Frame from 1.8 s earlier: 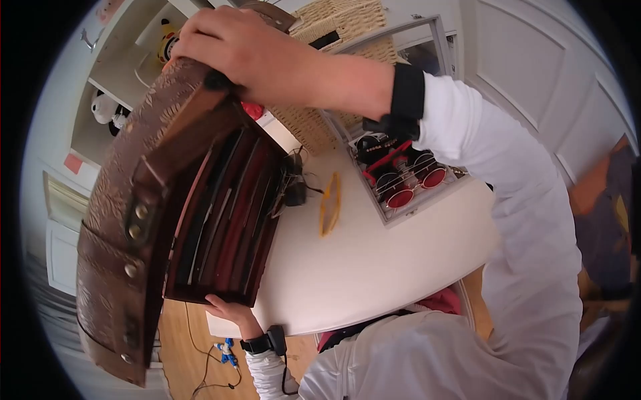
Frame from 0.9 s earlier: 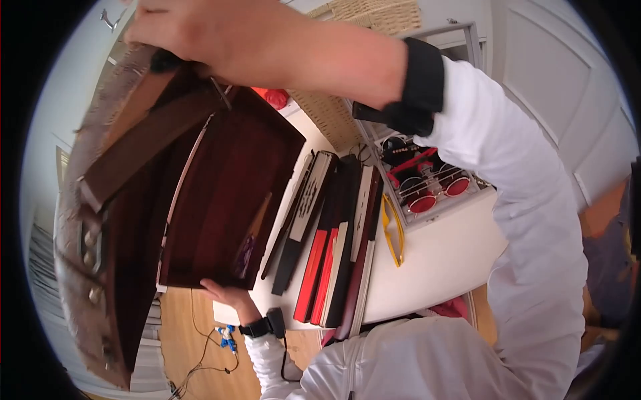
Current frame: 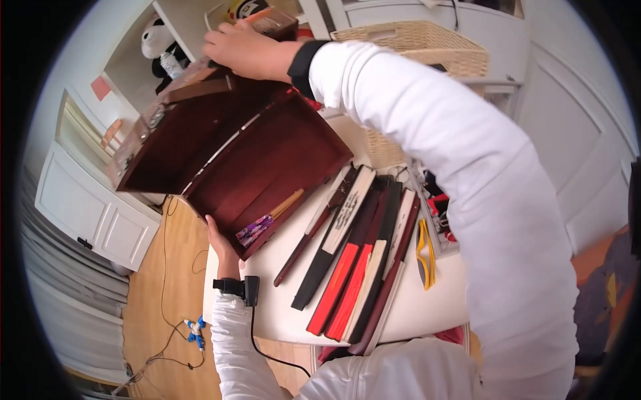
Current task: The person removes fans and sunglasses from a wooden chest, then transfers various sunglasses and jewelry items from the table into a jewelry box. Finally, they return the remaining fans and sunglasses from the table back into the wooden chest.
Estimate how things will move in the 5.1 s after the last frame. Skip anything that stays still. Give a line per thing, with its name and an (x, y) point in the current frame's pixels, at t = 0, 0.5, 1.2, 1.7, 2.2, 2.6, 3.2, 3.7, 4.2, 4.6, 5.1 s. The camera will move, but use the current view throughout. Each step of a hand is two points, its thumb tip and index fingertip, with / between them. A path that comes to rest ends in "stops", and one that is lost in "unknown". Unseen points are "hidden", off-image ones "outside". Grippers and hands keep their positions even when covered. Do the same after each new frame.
dark red wooden chest: (238, 145) (270, 144) (284, 143) (287, 142) (290, 163) (290, 163) (290, 163) (290, 163) (291, 166) (291, 168) (286, 181)
black folding fan with calligraphy: (335, 236) (335, 236) (335, 236) (335, 236) (335, 236) (335, 236) (327, 259) (311, 249) (317, 249) (319, 254) (319, 261)
maroon and white folding fan: hidden (328, 242) (328, 242) (328, 242) (328, 242) (328, 242) (324, 248) (312, 237) (326, 249) stops
black and cream folding fan: (373, 268) (373, 268) (373, 268) (373, 268) (373, 268) (373, 268) (375, 248) (339, 273) (338, 282) stops
red and maroon folding fan: (361, 265) (361, 265) (361, 265) (361, 265) (361, 265) (361, 265) (349, 276) (332, 266) (329, 273) stops
purple floral folding fan: (268, 219) (268, 219) (268, 219) (268, 219) (277, 195) (264, 188) (387, 293) (363, 313) stops
left hand: (206, 217)/(216, 212) (237, 196)/(236, 193) (243, 186)/(240, 178) (238, 179)/(232, 170) (266, 205)/(269, 198) (263, 203)/(260, 186) (374, 296)/(375, 264) (336, 311)/(335, 270) (281, 204)/(278, 188) (286, 217)/(288, 208) (290, 221)/(288, 208)
right hand: (230, 64)/(210, 54) (262, 75)/(257, 73) (284, 62)/(280, 58) (295, 60)/(290, 45) (332, 194)/(309, 173) (430, 198)/(418, 177) (372, 228)/(349, 207) (374, 237)/(349, 216) (384, 236)/(357, 224) (384, 247)/(356, 233) (387, 251)/(358, 238)

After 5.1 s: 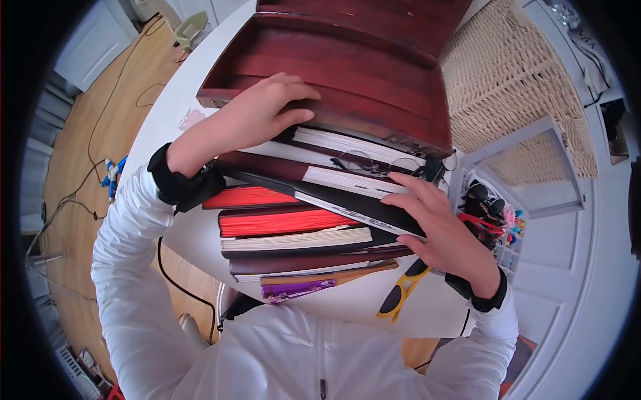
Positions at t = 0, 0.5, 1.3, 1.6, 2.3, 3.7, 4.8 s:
dark red wooden chest: (340, 58) (344, 41) (334, 34) (340, 36) (352, 28) (357, 37) (357, 37)
black folding fan with calligraphy: (316, 200) (318, 203) (332, 69) (347, 35) (360, 49) stops
maroon and white folding fan: (316, 176) (316, 176) (316, 176) (316, 176) (316, 176) (315, 174) (402, 130)
dark brown and white folding fan: (320, 143) (320, 143) (320, 143) (320, 143) (320, 143) (307, 143) (271, 131)
left hand: (304, 114)/(312, 94) (284, 72)/(299, 66) (277, 94)/(293, 80) (274, 100)/(296, 87) (282, 121)/(301, 106) (260, 141)/(273, 126) (226, 138)/(255, 111)
right hand: (405, 241)/(389, 207) (402, 245)/(400, 221) (498, 136)/(480, 88) (424, 78)/(413, 56) outside (402, 209)/(392, 186) (465, 229)/(464, 193)

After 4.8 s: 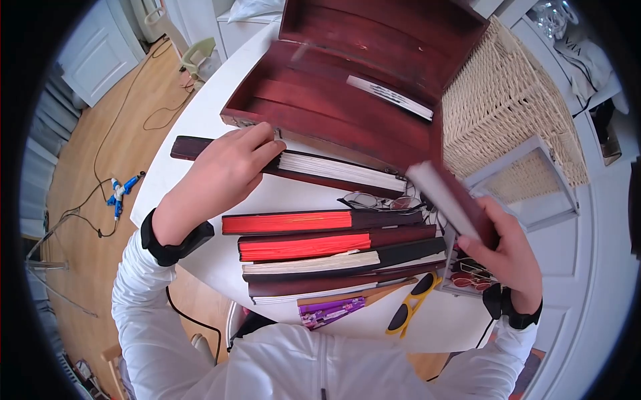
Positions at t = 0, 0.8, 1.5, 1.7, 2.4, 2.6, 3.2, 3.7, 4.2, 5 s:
maroon and white folding fan: (406, 165) (473, 57) (343, 94) (344, 95) (348, 82) stops
dark brown and white folding fan: (290, 165) (286, 159) (289, 161) (289, 161) (310, 139) (347, 89) (361, 104) (351, 100) (351, 100) hidden
black and cream folding fan: (346, 262) (346, 262) (346, 262) (346, 262) (346, 262) (346, 262) (346, 262) (344, 264) (380, 87) (341, 92)
red and maroon folding fan: (320, 221) (320, 221) (320, 221) (320, 221) (320, 221) (320, 221) (320, 221) (325, 219) (320, 221) (291, 165)
left hand: (250, 169)/(278, 147) (240, 162)/(266, 140) (253, 160)/(270, 143) (253, 160)/(272, 143) (228, 122)/(250, 104) (304, 70)/(319, 59) (354, 89)/(349, 76) (294, 235)/(296, 211) (301, 240)/(295, 218) (238, 176)/(245, 148)
right hand: (463, 245)/(460, 213) (446, 71)/(433, 65) (338, 97)/(342, 75) (340, 100)/(346, 80) (372, 73)/(372, 56) (412, 27)/(414, 25) (425, 247)/(424, 231) (402, 264)/(396, 256) (434, 144)/(435, 128) (380, 114)/(383, 103)

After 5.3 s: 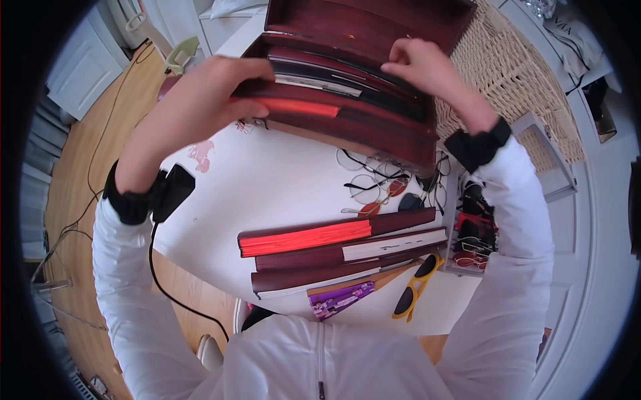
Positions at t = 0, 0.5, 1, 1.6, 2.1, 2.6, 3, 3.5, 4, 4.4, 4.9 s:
red and maroon folding fan: (306, 107) (331, 114) (333, 127) (321, 125) (335, 110) (350, 114) (351, 116) (349, 115) (341, 113) stops
maroon and white folding fan: (351, 252) (351, 252) (348, 251) (382, 75) (340, 93) (344, 99) stops
dark brown and white folding fan: (351, 272) (351, 272) (351, 272) (351, 272) (351, 272) (351, 272) (351, 272) (351, 272) (346, 262) (345, 266) (432, 123)
left hand: (255, 109)/(266, 81) (290, 106)/(298, 82) (286, 132)/(291, 102) (275, 132)/(278, 105) (289, 107)/(296, 86) (307, 100)/(311, 88) (307, 104)/(314, 91) (300, 103)/(298, 93) (277, 92)/(271, 97) (273, 91)/(268, 95) (400, 172)/(400, 129)
right hand: (386, 67)/(397, 62) (396, 233)/(389, 225) (414, 249)/(404, 238) (458, 147)/(458, 99) (358, 105)/(356, 87) (385, 94)/(395, 85) (385, 226)/(388, 213) (388, 234)/(384, 222) (388, 256)/(381, 250) (384, 257)/(377, 251) (472, 153)/(485, 128)

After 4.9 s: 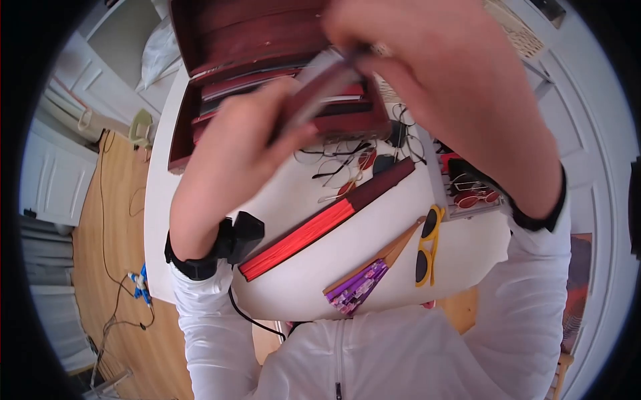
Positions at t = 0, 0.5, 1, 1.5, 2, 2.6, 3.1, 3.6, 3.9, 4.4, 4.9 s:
dark brown and white folding fan: (320, 85) (126, 59) (270, 124) (282, 129) (277, 130) (277, 130) hidden hidden hidden hidden hidden
red and maroon folding fan: (329, 219) (329, 219) (329, 219) (329, 219) (328, 222) (317, 101) (272, 127) (259, 135) stops
purple floral folding fan: (371, 273) (371, 273) (371, 273) (371, 273) (371, 273) (371, 273) (371, 273) (371, 273) (367, 272) (332, 3) (378, 40)
left hand: (325, 145)/(309, 106) (108, 50)/(143, 23) (170, 106)/(174, 108) (213, 128)/(211, 145) (204, 128)/(203, 146) (191, 131)/(197, 142) (193, 133)/(188, 143) (193, 122)/(192, 129) (204, 109)/(201, 111) outside (355, 9)/(375, 6)
right hand: (379, 89)/(370, 57) (220, 94)/(230, 63) (325, 126)/(319, 102) (332, 120)/(331, 101) (343, 217)/(331, 205) (328, 110)/(323, 89) (278, 128)/(281, 117) (386, 211)/(374, 196) (406, 234)/(402, 228) (383, 106)/(392, 87) (399, 83)/(409, 60)

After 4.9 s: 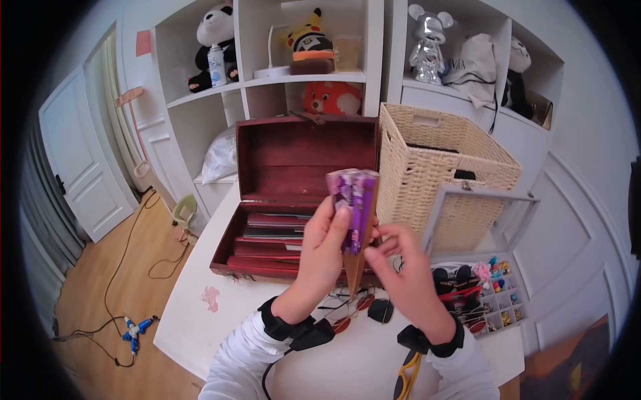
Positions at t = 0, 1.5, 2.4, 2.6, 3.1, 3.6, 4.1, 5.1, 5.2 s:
purple floral folding fan: (356, 225) (381, 252) (392, 247) (396, 242) (388, 240) (388, 241) (388, 241) (383, 238) (379, 238)
left hand: (343, 205)/(360, 197) (365, 224)/(374, 204) (386, 251)/(386, 203) (386, 245)/(381, 192) (371, 230)/(367, 182) (364, 234)/(385, 197) (369, 242)/(395, 195) (387, 247)/(385, 198) (378, 235)/(375, 193)
right hand: (367, 252)/(379, 235) (394, 240)/(394, 219) (399, 232)/(399, 224) (400, 228)/(401, 221) (398, 229)/(396, 222) (403, 226)/(397, 220) (405, 225)/(398, 217) (391, 232)/(392, 225) (397, 225)/(396, 220)

